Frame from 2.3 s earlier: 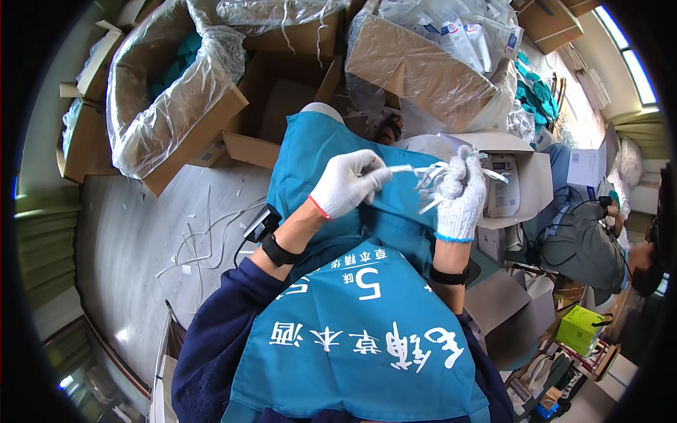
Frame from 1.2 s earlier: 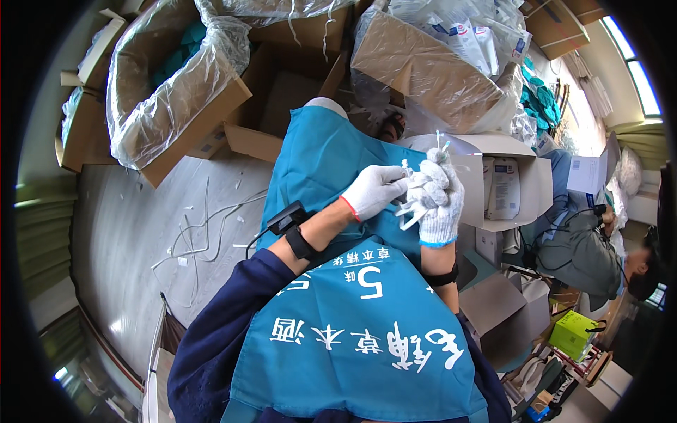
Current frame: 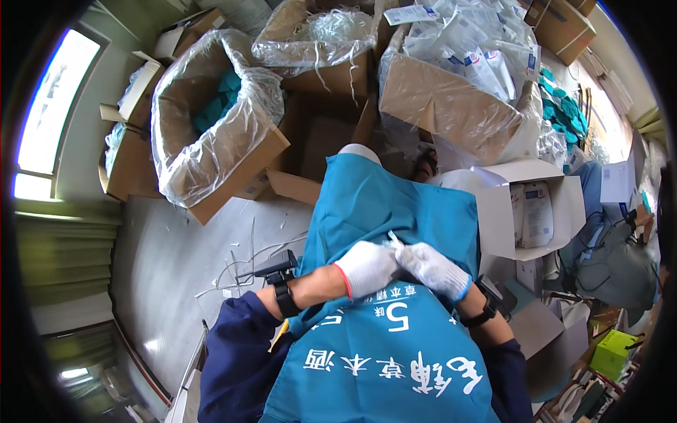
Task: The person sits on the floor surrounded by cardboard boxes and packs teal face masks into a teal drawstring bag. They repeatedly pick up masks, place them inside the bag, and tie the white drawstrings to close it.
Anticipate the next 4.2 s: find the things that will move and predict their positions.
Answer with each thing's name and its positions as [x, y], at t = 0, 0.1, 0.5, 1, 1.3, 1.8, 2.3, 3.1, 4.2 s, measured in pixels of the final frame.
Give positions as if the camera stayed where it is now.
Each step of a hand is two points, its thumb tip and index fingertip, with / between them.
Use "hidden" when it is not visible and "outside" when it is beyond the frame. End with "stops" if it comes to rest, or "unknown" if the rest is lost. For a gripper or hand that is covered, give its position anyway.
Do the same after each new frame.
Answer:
bunch of white elastic mask straps: [396, 247] [397, 251] [408, 303] [450, 244] [469, 223] [467, 225] [478, 224] [413, 303] [356, 139]
left hand: [392, 268]/[390, 266] [392, 278]/[392, 275] [370, 303]/[354, 305] [313, 123]/[303, 119] [425, 187]/[438, 193] [447, 260]/[447, 241] [426, 260]/[423, 270] [314, 209]/[313, 203] [357, 144]/[359, 156]
right hand: [395, 247]/[386, 266] [397, 256]/[385, 274] [396, 312]/[400, 325] [475, 218]/[471, 250] [508, 188]/[504, 221] [498, 200]/[497, 223] [471, 214]/[462, 218] [418, 305]/[411, 310] [455, 224]/[428, 221]

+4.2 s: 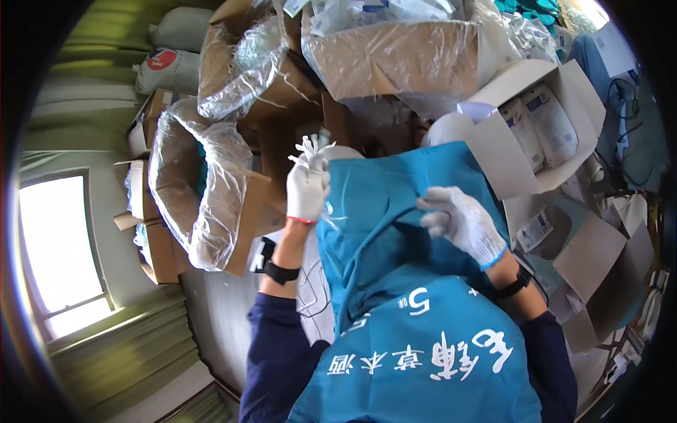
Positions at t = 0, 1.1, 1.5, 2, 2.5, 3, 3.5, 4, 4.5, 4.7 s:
white and clear mask packet: [551, 126] [551, 126] [535, 127] [512, 150] [417, 237] [416, 249] [391, 229] [393, 246] [409, 253] [413, 251]
teal folded face mask: hidden hidden hidden hidden hidden hidden hidden [396, 218] [429, 235] [434, 235]
left hand: [316, 155]/[326, 165] [346, 149]/[342, 147] [343, 148]/[340, 147] [445, 162]/[443, 132] [416, 196]/[422, 187] [415, 211]/[423, 209] [397, 218]/[399, 214] [366, 229]/[372, 229] [403, 214]/[401, 212] [409, 215]/[405, 212]
right hand: [456, 186]/[429, 193] [525, 120]/[531, 98] [549, 104]/[551, 95] [550, 125]/[540, 111] [435, 199]/[439, 174] [426, 207]/[430, 197] [383, 159]/[390, 161] [411, 191]/[406, 191] [419, 192]/[420, 189] [421, 199]/[420, 197]

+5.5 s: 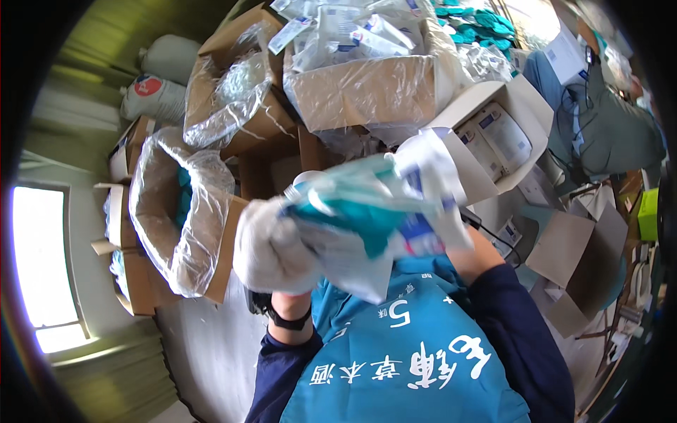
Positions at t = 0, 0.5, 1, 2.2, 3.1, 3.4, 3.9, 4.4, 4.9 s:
white and clear mask packet: [376, 220] [366, 177] [376, 206] [370, 36] [383, 41] [387, 35] stops
teal folded face mask: [354, 215] [350, 161] [346, 191] [326, 183] [330, 178] [330, 178] [311, 182] [262, 218] [369, 184]
teal folded face mask: hidden hidden hidden [331, 186] [335, 181] [337, 180] [364, 173] [413, 155] [393, 181]
left hand: [284, 217]/[292, 198] [303, 172]/[309, 166] [358, 211]/[358, 184] [311, 180]/[309, 168] [318, 176]/[291, 162] [313, 173]/[314, 167] [297, 183]/[303, 174] [252, 229]/[255, 222] [360, 192]/[363, 178]
right hand: [386, 172]/[392, 163] [367, 226]/[364, 188] [385, 226]/[375, 204] [388, 38]/[379, 35] [383, 33]/[385, 35] [410, 62]/[401, 66] [388, 168]/[386, 174] [442, 148]/[444, 144] [440, 161]/[407, 156]

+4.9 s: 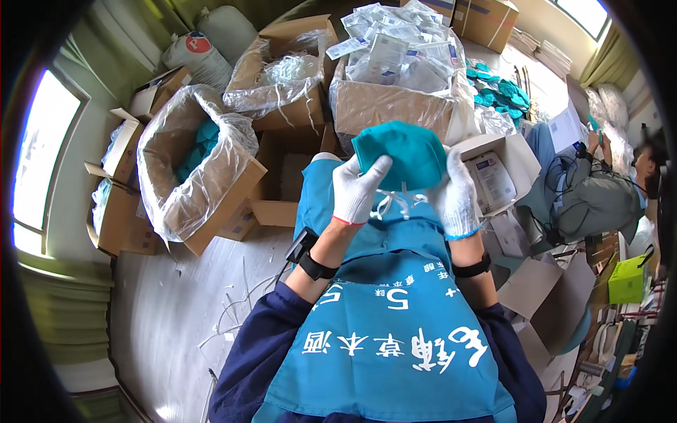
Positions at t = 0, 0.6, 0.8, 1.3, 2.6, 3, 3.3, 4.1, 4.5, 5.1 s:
teal folded face mask: [396, 155] [395, 156] [381, 156] [373, 179] [361, 169] [356, 163] [366, 185] [337, 194] [187, 127] hidden
teal folded face mask: [413, 158] [409, 156] [392, 157] [376, 176] [369, 170] [361, 163] [370, 185] [342, 191] [190, 126] hidden
bunch of white elastic mask straps: hidden hidden hidden hidden [391, 202] [385, 200] [382, 184] [536, 221] [445, 204] [446, 193]
left hand: [387, 160]/[389, 154] [395, 163]/[397, 160] [385, 155]/[386, 151] [393, 182]/[397, 185] [340, 157]/[347, 154] [365, 165]/[365, 165] [377, 188]/[378, 184] [321, 197]/[322, 201] [212, 147]/[220, 138] [423, 203]/[431, 217]
right hand: [449, 149]/[427, 142] [411, 181]/[407, 167] [426, 178]/[422, 190] [397, 144]/[398, 148] [388, 183]/[378, 187] [384, 171]/[385, 185] [375, 174]/[378, 178] [555, 206]/[547, 203] [474, 173]/[464, 172] [468, 160]/[454, 158]

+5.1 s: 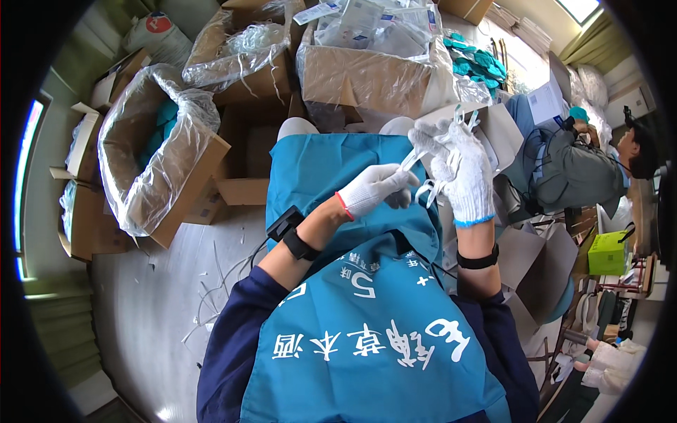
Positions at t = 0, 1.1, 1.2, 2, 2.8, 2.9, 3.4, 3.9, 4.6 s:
bunch of white elastic mask straps: [432, 161] [433, 170] [433, 170] [443, 177] [426, 207] [424, 210] [403, 260] [522, 234] [471, 182]
left hand: [406, 172]/[414, 187] [389, 167]/[408, 174] [390, 170]/[408, 175] [392, 213]/[384, 221] [405, 208]/[389, 237] [403, 212]/[389, 241] [385, 288]/[382, 295] [305, 246]/[295, 265] [458, 204]/[458, 195]
right hand: [456, 125]/[440, 123] [456, 137]/[440, 133] [456, 137]/[441, 133] [464, 146]/[456, 144] [421, 205]/[414, 212] [429, 205]/[417, 209] [412, 295]/[412, 298] [526, 237]/[514, 255] [507, 111]/[508, 140]

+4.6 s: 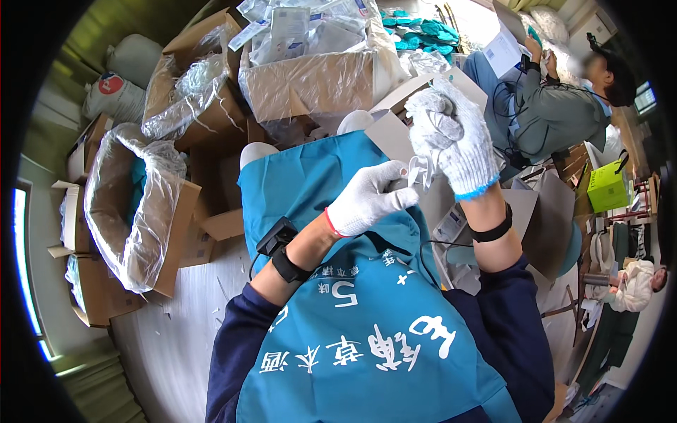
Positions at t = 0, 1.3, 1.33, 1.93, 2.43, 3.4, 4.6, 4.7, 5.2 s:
bunch of white elastic mask straps: [423, 164] [379, 224] [382, 230] [436, 214] [401, 214] [308, 172] hidden hidden hidden
left hand: [415, 191]/[418, 180] [376, 232]/[366, 239] [376, 239]/[364, 246] [188, 231]/[190, 253] [219, 195]/[226, 199] [303, 172]/[306, 165] [275, 171]/[261, 152] [276, 169]/[264, 150] [275, 173]/[264, 156]
right hand: [442, 77]/[451, 108] [372, 242]/[389, 232] [371, 258]/[392, 240] [430, 225]/[435, 220] [396, 210]/[400, 227] [359, 194]/[342, 188] [427, 126]/[431, 121] [431, 126]/[444, 106] [438, 129]/[445, 117]

